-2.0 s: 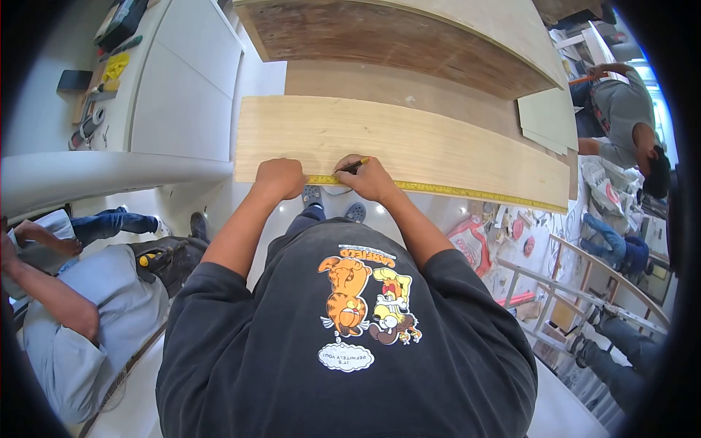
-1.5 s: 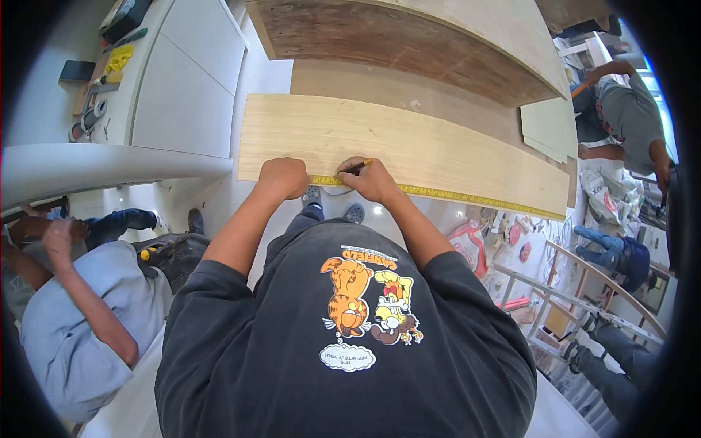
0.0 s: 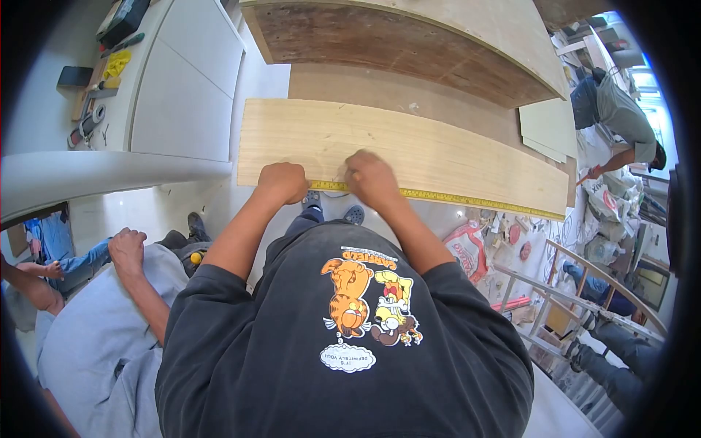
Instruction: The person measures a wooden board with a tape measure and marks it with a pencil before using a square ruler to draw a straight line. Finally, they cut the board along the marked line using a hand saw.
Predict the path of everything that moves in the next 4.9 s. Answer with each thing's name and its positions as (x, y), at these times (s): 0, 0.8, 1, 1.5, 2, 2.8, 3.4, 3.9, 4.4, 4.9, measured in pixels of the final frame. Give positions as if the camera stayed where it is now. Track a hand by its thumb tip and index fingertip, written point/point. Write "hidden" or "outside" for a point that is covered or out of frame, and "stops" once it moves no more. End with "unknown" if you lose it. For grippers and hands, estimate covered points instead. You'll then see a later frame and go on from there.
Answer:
yellow tape measure: (416, 194) (405, 192) (403, 191) (403, 190) (403, 190) (466, 160) (445, 135) (419, 125) stops
black pencil: hidden (494, 204) (494, 204) (494, 201) (495, 200) (502, 169) (498, 159) (500, 148) stops
left hand: (308, 183)/(292, 184) (308, 183)/(294, 183) (307, 184)/(294, 184) (308, 184)/(294, 183) (309, 183)/(293, 182) (319, 143)/(301, 147) (315, 119)/(296, 122) (315, 109)/(300, 111) stops
right hand: (350, 171)/(352, 167) (478, 192)/(481, 205) (477, 194)/(484, 208) (477, 194)/(482, 207) (477, 194)/(482, 206) (491, 164)/(492, 168) (485, 153)/(483, 156) (487, 146)/(484, 153) stops

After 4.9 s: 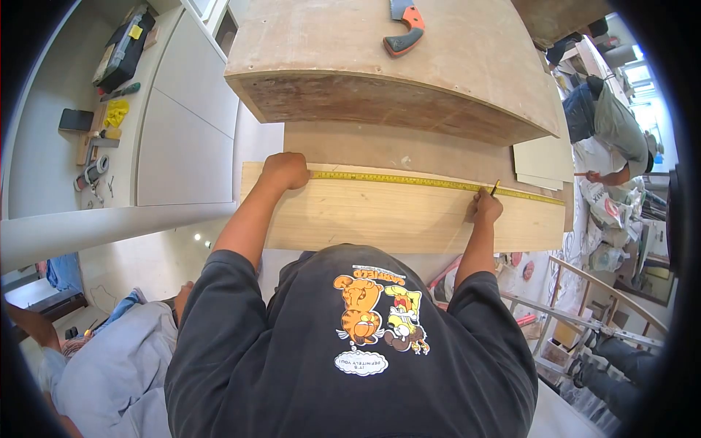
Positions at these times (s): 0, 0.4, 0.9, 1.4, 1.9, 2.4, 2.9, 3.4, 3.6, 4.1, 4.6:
yellow tape measure: (410, 181) (409, 180) (409, 179) (425, 183) (453, 209) (453, 47) outside outside stops
black pencil: (494, 188) (494, 189) (494, 189) (495, 175) (497, 152) (496, 107) (381, 196) (381, 198) (380, 197) (377, 188) (377, 186)
left hand: (310, 174)/(296, 172) (310, 173)/(295, 172) (308, 173)/(295, 170) (308, 177)/(292, 171) (312, 228)/(307, 216) (299, 249)/(302, 232) (297, 22)/(281, 7) (293, 89)/(262, 63) (218, 184)/(209, 179) (118, 145)/(116, 150) (116, 138)/(119, 143)
right hand: (482, 188)/(478, 194) (482, 187)/(478, 194) (482, 187)/(477, 196) (481, 191)/(476, 198) (517, 206)/(512, 207) (488, 100)/(487, 86) (378, 198)/(380, 190) (382, 200)/(380, 195) (380, 199)/(380, 195) (369, 184)/(376, 180) (371, 184)/(378, 181)

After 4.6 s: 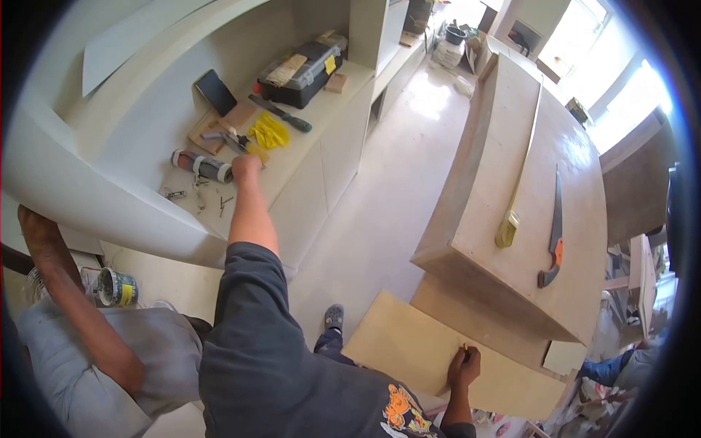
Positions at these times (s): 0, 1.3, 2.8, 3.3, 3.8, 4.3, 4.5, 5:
black pencil: (467, 354) (483, 421) (400, 379) stops
metal square ruler: (233, 143) (487, 424) (427, 378) (427, 379) (428, 378) (429, 377) (430, 375) (433, 370)
left hand: (253, 157)/(251, 163) (374, 378)/(387, 375) (409, 388)/(404, 392) stops
right hand: (464, 351)/(468, 350) (480, 413)/(484, 408) (408, 400)/(417, 387) (409, 402)/(419, 388) (409, 401)/(419, 387) (413, 401)/(422, 385) (413, 400)/(425, 378) (417, 400)/(423, 374)

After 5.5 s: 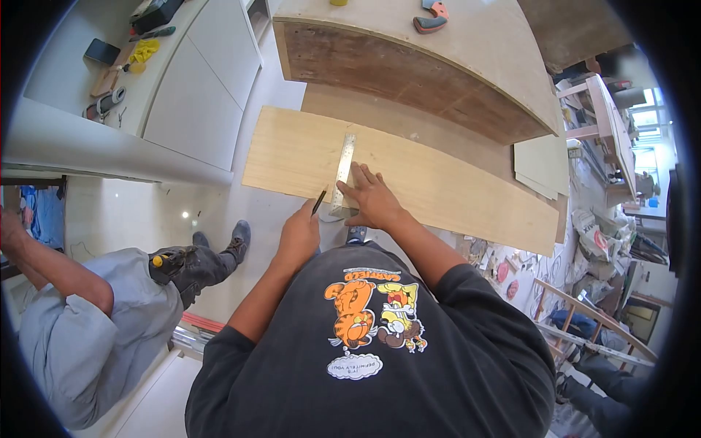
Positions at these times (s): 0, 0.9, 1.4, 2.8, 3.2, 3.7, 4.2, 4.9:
black pencil: (319, 203) (340, 147) (306, 221) (345, 204) (329, 207) (370, 213) (366, 214) (362, 212)
left hand: (318, 213)/(314, 203) (331, 160)/(330, 158) (300, 229)/(297, 227) (334, 210)/(336, 193) (335, 203)/(331, 202) (352, 212)/(358, 195) (348, 213)/(356, 193) (343, 210)/(356, 190)
right hand: (351, 222)/(340, 183) (353, 223)/(341, 185) (353, 219)/(344, 187) (353, 150)/(360, 125) stops

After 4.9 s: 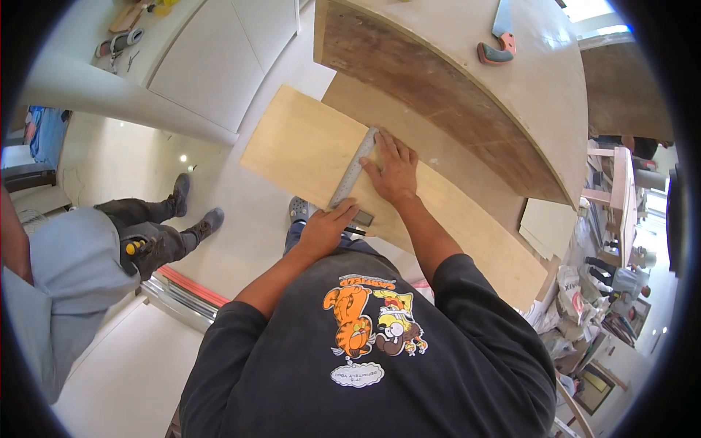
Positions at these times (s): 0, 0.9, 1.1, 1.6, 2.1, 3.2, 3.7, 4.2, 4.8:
black pencil: (356, 231) (356, 230) (357, 230) (357, 230) (356, 229) (356, 229) (342, 169) (363, 138) (343, 171)
metal square ruler: (352, 175) (351, 175) (353, 174) (353, 174) (352, 175) (352, 175) (357, 175) (364, 169) (365, 178)
left hand: (338, 223)/(356, 206) (339, 223)/(356, 209) (339, 222)/(357, 208) (338, 222)/(357, 210) (338, 222)/(356, 210) (337, 224)/(356, 209) (334, 180)/(333, 166) (353, 154)/(355, 146) (332, 178)/(332, 172)

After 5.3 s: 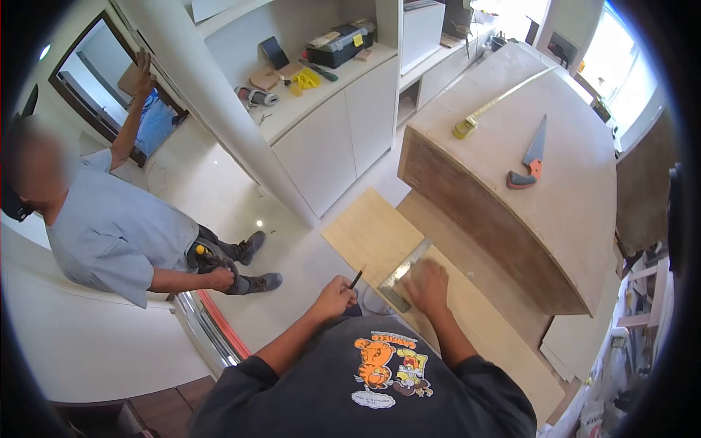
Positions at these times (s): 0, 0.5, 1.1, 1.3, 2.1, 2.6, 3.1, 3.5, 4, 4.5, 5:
black pencil: (356, 279) (366, 258) (316, 206) (284, 146) (282, 114) (355, 239) (355, 273) (389, 267) (397, 276) (396, 273) (409, 262)
metal square ruler: (402, 270) (388, 247) (338, 187) (304, 131) (283, 100) stops
left hand: (351, 293)/(351, 286) (370, 267)/(361, 271) (327, 215)/(327, 216) (298, 146)/(297, 151) (287, 114)/(289, 118) (348, 244)/(353, 239) (348, 286)/(347, 290) (351, 296)/(348, 298) (306, 318)/(301, 317) (295, 286)/(293, 284) (152, 78)/(136, 66)
right hand: (404, 281)/(421, 264) (387, 295)/(394, 282) (349, 242)/(358, 224) (361, 246)/(373, 228) (364, 244)/(377, 229) (364, 246)/(371, 231) (355, 265)/(353, 267) (380, 264)/(380, 268) (387, 279)/(395, 276) (387, 276)/(396, 276) (395, 260)/(408, 267)

